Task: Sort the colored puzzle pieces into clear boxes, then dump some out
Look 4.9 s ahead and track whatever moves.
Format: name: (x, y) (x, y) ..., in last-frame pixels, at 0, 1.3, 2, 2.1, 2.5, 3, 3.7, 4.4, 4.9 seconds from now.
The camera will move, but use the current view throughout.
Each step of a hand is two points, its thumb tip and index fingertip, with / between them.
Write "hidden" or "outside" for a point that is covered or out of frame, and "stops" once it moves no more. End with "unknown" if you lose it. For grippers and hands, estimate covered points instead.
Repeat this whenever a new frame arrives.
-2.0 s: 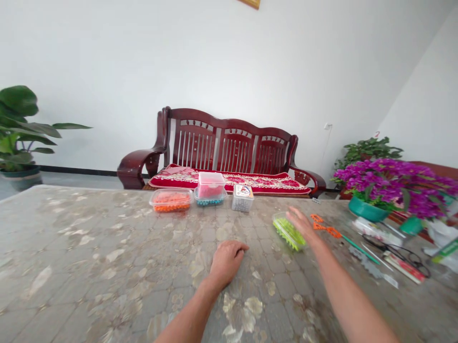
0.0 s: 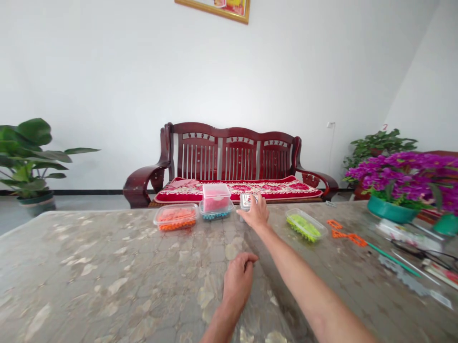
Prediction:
labeled box of gray pieces: (249, 203) (328, 264) (338, 249) (348, 252) stops
clear box of pink pieces: (216, 196) (216, 196) (216, 196) (216, 196) (216, 196) (216, 196) (218, 193) (244, 193) (266, 209)
left hand: (248, 264)/(257, 260) (249, 265)/(257, 263) (249, 265)/(258, 264) (249, 265)/(258, 263) (237, 256)/(240, 242) (222, 204)/(209, 190) (232, 193)/(219, 186) (254, 190)/(243, 181) (279, 210)/(269, 201)
right hand: (238, 211)/(250, 195) (342, 281)/(332, 257) (333, 257)/(326, 238) (310, 255)/(301, 239) (263, 251)/(261, 241) (263, 251)/(260, 242) (263, 251)/(258, 241) (262, 250)/(257, 240) (263, 247)/(257, 243)

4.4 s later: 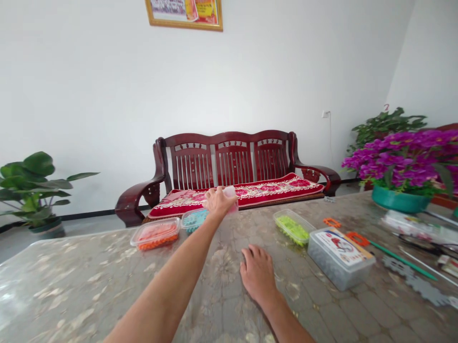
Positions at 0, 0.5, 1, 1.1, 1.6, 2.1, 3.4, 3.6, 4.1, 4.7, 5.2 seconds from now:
clear box of pink pieces: (225, 200) (252, 215) stops
clear tub for blue pieces: (195, 221) (195, 221) (195, 221) (199, 220) (212, 232) (219, 260) (216, 260) stops
clear plastic lid: (195, 216) (195, 216) (195, 216) (199, 216) (212, 227) (220, 252) (215, 255) (213, 256) (212, 257) (211, 256) (207, 256)
bunch of blue puzzle pieces: (195, 223) (195, 223) (195, 223) (196, 222) (209, 233) (219, 261) (215, 262) (213, 263) stops
left hand: (234, 196)/(223, 188) (265, 214)/(254, 205) (219, 222)/(220, 211) (215, 221)/(218, 212) (230, 237)/(235, 232) (225, 284)/(235, 253) (203, 270)/(197, 248) (201, 265)/(198, 249) (201, 273)/(198, 250) (208, 279)/(217, 267) (213, 280)/(217, 269)
right hand: (245, 262)/(241, 251) (247, 259)/(241, 254) (246, 260)/(240, 253) (246, 260)/(241, 253) (245, 260)/(242, 252) (254, 260)/(245, 244) (243, 267)/(237, 247) (239, 271)/(232, 260) (242, 273)/(231, 250) (221, 281)/(219, 276) (218, 280)/(215, 273)

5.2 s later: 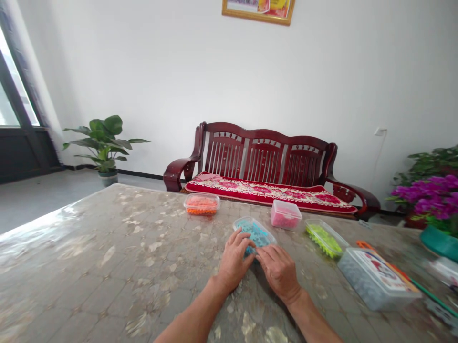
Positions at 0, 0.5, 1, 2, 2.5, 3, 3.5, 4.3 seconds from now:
clear plastic lid: (254, 233) (254, 234) (254, 235) (253, 233) (276, 225) (279, 238) (276, 232) (276, 236)
left hand: (249, 255)/(255, 248) (252, 259)/(255, 249) (250, 254)/(252, 240) (245, 250)/(233, 225) (242, 247)/(236, 225) (232, 232)/(232, 224) (236, 223)/(240, 230) (231, 226)/(233, 219)
right hand: (258, 256)/(254, 250) (257, 252)/(255, 256) (257, 250)/(254, 251) (258, 248)/(254, 249) (297, 230)/(290, 230) (297, 238)/(296, 233) (281, 238)/(280, 232) (271, 242)/(265, 235)

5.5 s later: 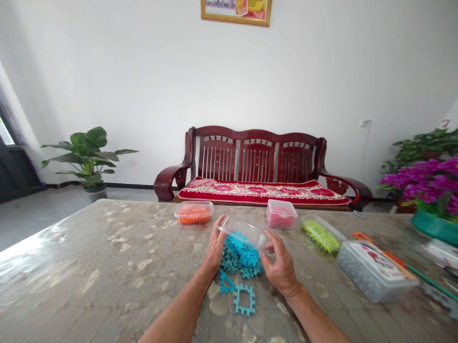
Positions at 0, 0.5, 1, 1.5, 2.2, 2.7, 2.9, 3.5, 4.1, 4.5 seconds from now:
clear tub for blue pieces: (244, 235) (242, 236) (250, 233) (264, 228) (269, 232) (267, 234) (266, 235) (308, 292) (345, 325) outside
left hand: (225, 227)/(224, 216) (223, 228)/(224, 216) (228, 230)/(228, 217) (234, 232)/(240, 230) (234, 233)/(239, 234) (229, 234)/(233, 234) stops
right hand: (264, 252)/(266, 232) (265, 251)/(264, 234) (270, 244)/(273, 228) (280, 238)/(285, 229) (286, 243)/(289, 234) (284, 247)/(289, 244) (284, 246)/(287, 245) (324, 268)/(316, 257) (307, 327)/(287, 293) outside/(343, 312)

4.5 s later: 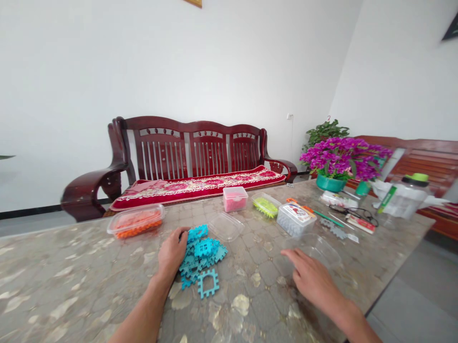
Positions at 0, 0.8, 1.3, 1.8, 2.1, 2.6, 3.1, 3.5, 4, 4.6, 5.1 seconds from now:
clear tub for blue pieces: (318, 256) (322, 245) stops
clear plastic lid: (225, 227) (225, 227) (220, 225) (225, 216) (265, 191) (312, 211) (321, 240) stops
clear box of orange pieces: (137, 222) (137, 222) (137, 222) (137, 222) (137, 222) (137, 222) (137, 222) (137, 222) (137, 222) (140, 225) (163, 239)
clear plastic lid: (137, 216) (137, 216) (137, 216) (137, 216) (137, 216) (137, 216) (137, 216) (137, 216) (137, 216) (140, 220) (163, 233)
left hand: (185, 232)/(189, 230) (186, 232)/(190, 230) (191, 231)/(196, 230) (191, 231)/(196, 231) (191, 231)/(196, 231) (191, 231)/(195, 231) (191, 231)/(196, 231) (188, 233)/(188, 224) (164, 230)/(159, 214) (161, 223)/(159, 221) (186, 240)/(182, 237)
right hand: (301, 271)/(281, 255) (238, 240)/(240, 225) (222, 242)/(229, 219) (234, 223)/(235, 224) (271, 206)/(271, 208) (305, 200)/(307, 202) (247, 221)/(243, 217) (229, 236)/(225, 233) stops

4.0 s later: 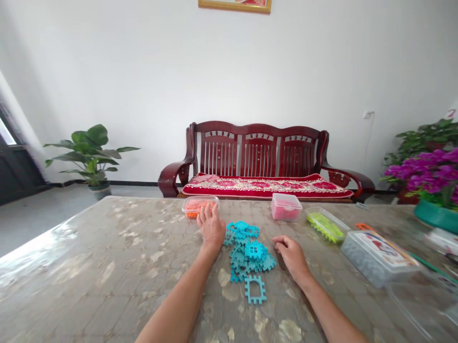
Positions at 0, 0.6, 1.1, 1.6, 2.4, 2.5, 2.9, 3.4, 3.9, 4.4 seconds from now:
clear box of orange pieces: (199, 208) (202, 211) (219, 228) (233, 235) (236, 235) (237, 235) (237, 236) (235, 239) (236, 237) (237, 235)
clear plastic lid: (199, 203) (202, 206) (219, 223) (233, 229) (236, 229) (237, 228) (237, 231) (235, 233) (236, 229) (237, 228)
left hand: (219, 220)/(216, 205) (216, 213)/(215, 211) (237, 236)/(233, 232) (235, 224)/(237, 220) (235, 228)/(239, 224) (235, 228)/(238, 223) (234, 227)/(239, 224) (241, 236)/(239, 218) (236, 233)/(229, 213) (240, 239)/(229, 212)
right hand: (277, 245)/(272, 242) (277, 245)/(271, 242) (277, 244)/(271, 242) (268, 245)/(264, 234) (246, 245)/(242, 245) (246, 245)/(241, 245) (247, 242)/(244, 246) (247, 239)/(245, 244) (247, 235)/(246, 241) (246, 234)/(247, 240)

